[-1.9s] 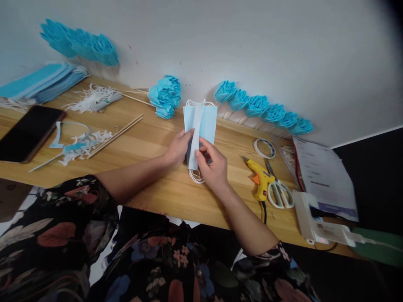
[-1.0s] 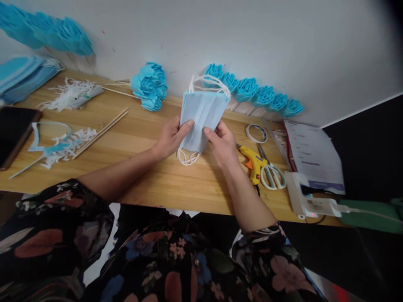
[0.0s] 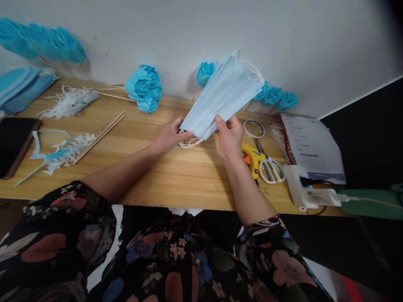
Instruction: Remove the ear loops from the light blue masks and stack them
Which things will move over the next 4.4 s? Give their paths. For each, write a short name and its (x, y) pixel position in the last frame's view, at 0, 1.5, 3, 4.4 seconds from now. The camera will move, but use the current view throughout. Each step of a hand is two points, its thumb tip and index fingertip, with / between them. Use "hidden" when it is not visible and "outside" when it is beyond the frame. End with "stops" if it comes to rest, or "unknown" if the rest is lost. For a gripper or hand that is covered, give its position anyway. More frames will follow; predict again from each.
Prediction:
stack of light blue face masks: (222, 98) (190, 131) (195, 135) (190, 131)
white-handled scissors: (268, 164) (268, 164) (309, 156) (184, 152)
left hand: (197, 134)/(191, 124) (171, 142)/(173, 144) (173, 143)/(170, 145) (159, 134)/(149, 140)
right hand: (217, 115)/(215, 115) (195, 133)/(202, 121) (309, 160)/(320, 145) (177, 141)/(174, 157)

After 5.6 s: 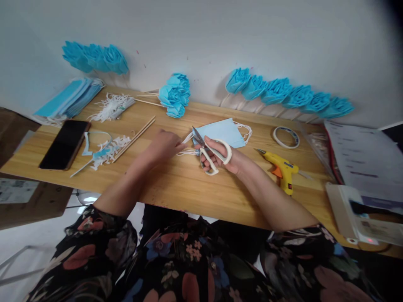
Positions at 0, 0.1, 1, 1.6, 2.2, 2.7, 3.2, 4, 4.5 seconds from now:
white-handled scissors: (208, 150) (208, 150) (206, 151) (207, 149) (206, 145) (206, 145) (206, 145) (208, 141) (210, 143)
left hand: (185, 144)/(174, 152) (184, 143)/(174, 150) (189, 135)/(185, 136) (191, 134)/(187, 137) (189, 133)/(185, 140) (191, 134)/(186, 142) (190, 134)/(185, 143) (191, 130)/(184, 139) (195, 130)/(189, 140)
right hand: (200, 136)/(196, 149) (199, 137)/(196, 149) (198, 136)/(196, 149) (197, 141)/(201, 152) (198, 133)/(194, 142) (199, 136)/(195, 143) (198, 136)/(195, 143) (205, 131)/(195, 140) (205, 129)/(197, 140)

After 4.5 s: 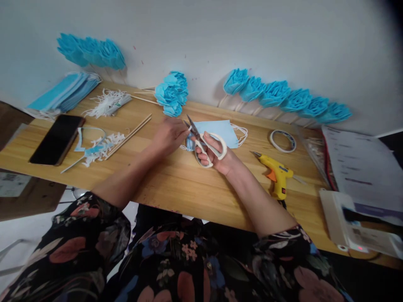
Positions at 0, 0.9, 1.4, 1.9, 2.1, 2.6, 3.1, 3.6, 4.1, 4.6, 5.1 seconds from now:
stack of light blue face masks: (214, 134) (214, 133) (214, 132) (215, 134) (217, 137) (218, 143) (209, 139) (213, 139) (211, 139) (218, 139) (219, 142)
white-handled scissors: (204, 143) (204, 142) (204, 141) (203, 141) (204, 141) (209, 137) (215, 131) (204, 135) (203, 135) (226, 168) (221, 178)
left hand: (190, 130)/(184, 140) (188, 123)/(187, 132) (195, 125)/(190, 127) (195, 132)/(192, 139) (194, 135)/(194, 142) (196, 139)/(193, 146) (189, 123)/(188, 118) (182, 126)/(183, 132) (184, 147)/(181, 148) (196, 143)/(192, 145) (201, 151)/(198, 147)
right hand: (200, 129)/(192, 140) (199, 130)/(193, 138) (201, 129)/(192, 136) (203, 131)/(189, 136) (204, 129)/(188, 136) (208, 129)/(196, 133) (208, 127)/(204, 126) (195, 133)/(198, 129) (194, 134)/(197, 130) (222, 163)/(208, 161) (215, 174)/(206, 173)

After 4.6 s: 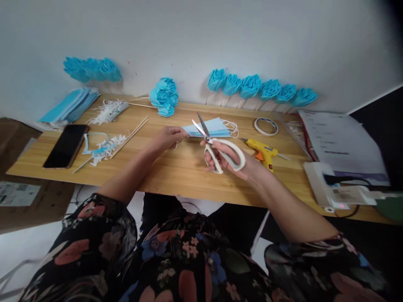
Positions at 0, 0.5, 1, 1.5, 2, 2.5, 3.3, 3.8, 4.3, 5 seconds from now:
stack of light blue face masks: (208, 128) (209, 130) (212, 127) (214, 126) (219, 129) (226, 136) (230, 137) (224, 131) (219, 133) (207, 133)
white-handled scissors: (215, 147) (213, 159) (213, 155) (217, 152) (222, 155) (222, 152) (224, 152) (221, 148) (218, 149) (217, 138)
left hand: (190, 134)/(186, 137) (194, 139)/(192, 137) (198, 139)/(195, 139) (198, 133)/(193, 116) (196, 136)/(200, 132) (198, 135)/(188, 146) (203, 137)/(194, 148) (202, 138)/(196, 147) (198, 137)/(194, 145) (189, 127)/(186, 109)
right hand: (210, 140)/(201, 145) (207, 153)/(201, 158) (205, 153)/(199, 154) (210, 151)/(200, 149) (218, 155)/(203, 153) (219, 154)/(205, 150) (211, 153)/(206, 149) (212, 142)/(204, 145) (212, 144)/(200, 145) (212, 141)/(213, 138)

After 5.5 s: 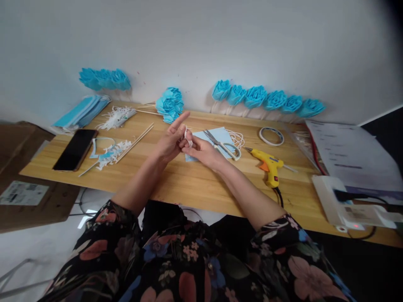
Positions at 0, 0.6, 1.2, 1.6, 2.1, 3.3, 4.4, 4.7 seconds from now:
stack of light blue face masks: (210, 142) (210, 142) (210, 142) (210, 142) (210, 142) (210, 142) (206, 151) (184, 157)
white-handled scissors: (223, 146) (223, 146) (223, 146) (223, 146) (223, 146) (223, 146) (238, 136) (234, 146)
bunch of white ear loops: (188, 138) (192, 145) (205, 142) (205, 142) (187, 138) hidden hidden hidden
left hand: (190, 122)/(191, 112) (193, 127)/(187, 112) (204, 147)/(201, 121) (203, 143)/(207, 142) (174, 136)/(174, 144) (123, 108)/(119, 106) (181, 156)/(180, 159) (157, 156)/(159, 158)
right hand: (180, 151)/(179, 143) (187, 145)/(189, 144) (199, 138)/(197, 137) (203, 136)/(199, 136) (197, 138)/(196, 136) (217, 119)/(214, 126) (234, 144)/(234, 129) (232, 147)/(229, 141)

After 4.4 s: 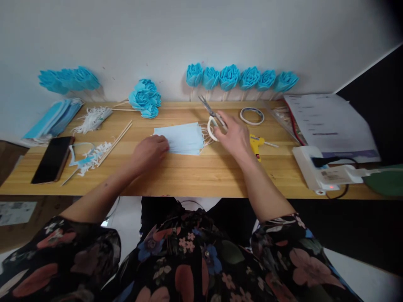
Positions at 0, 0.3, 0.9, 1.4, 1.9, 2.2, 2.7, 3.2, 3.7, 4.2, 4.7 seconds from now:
stack of light blue face masks: (179, 138) (160, 148) (149, 149) (153, 150) (163, 114) (168, 128) (160, 123) (154, 122) (161, 128) (160, 136) (160, 139)
white-handled scissors: (213, 119) (212, 130) (207, 131) stops
left hand: (165, 149)/(166, 153) (140, 153)/(144, 155) (130, 141)/(131, 133) (148, 140)/(139, 142) (148, 114)/(144, 106) (160, 131)/(154, 118) (152, 123)/(150, 120) (147, 120)/(142, 115) (148, 121)/(142, 112) (194, 132)/(192, 151) (187, 152)/(186, 162)
right hand: (215, 129)/(214, 114) (215, 133)/(212, 127) (172, 147)/(166, 137) (169, 146)/(165, 138) (188, 121)/(189, 110) (188, 131)/(189, 128) (195, 122)/(196, 125) (200, 113)/(200, 115) (193, 113)/(197, 122) (192, 145)/(188, 149) (188, 154)/(186, 151)

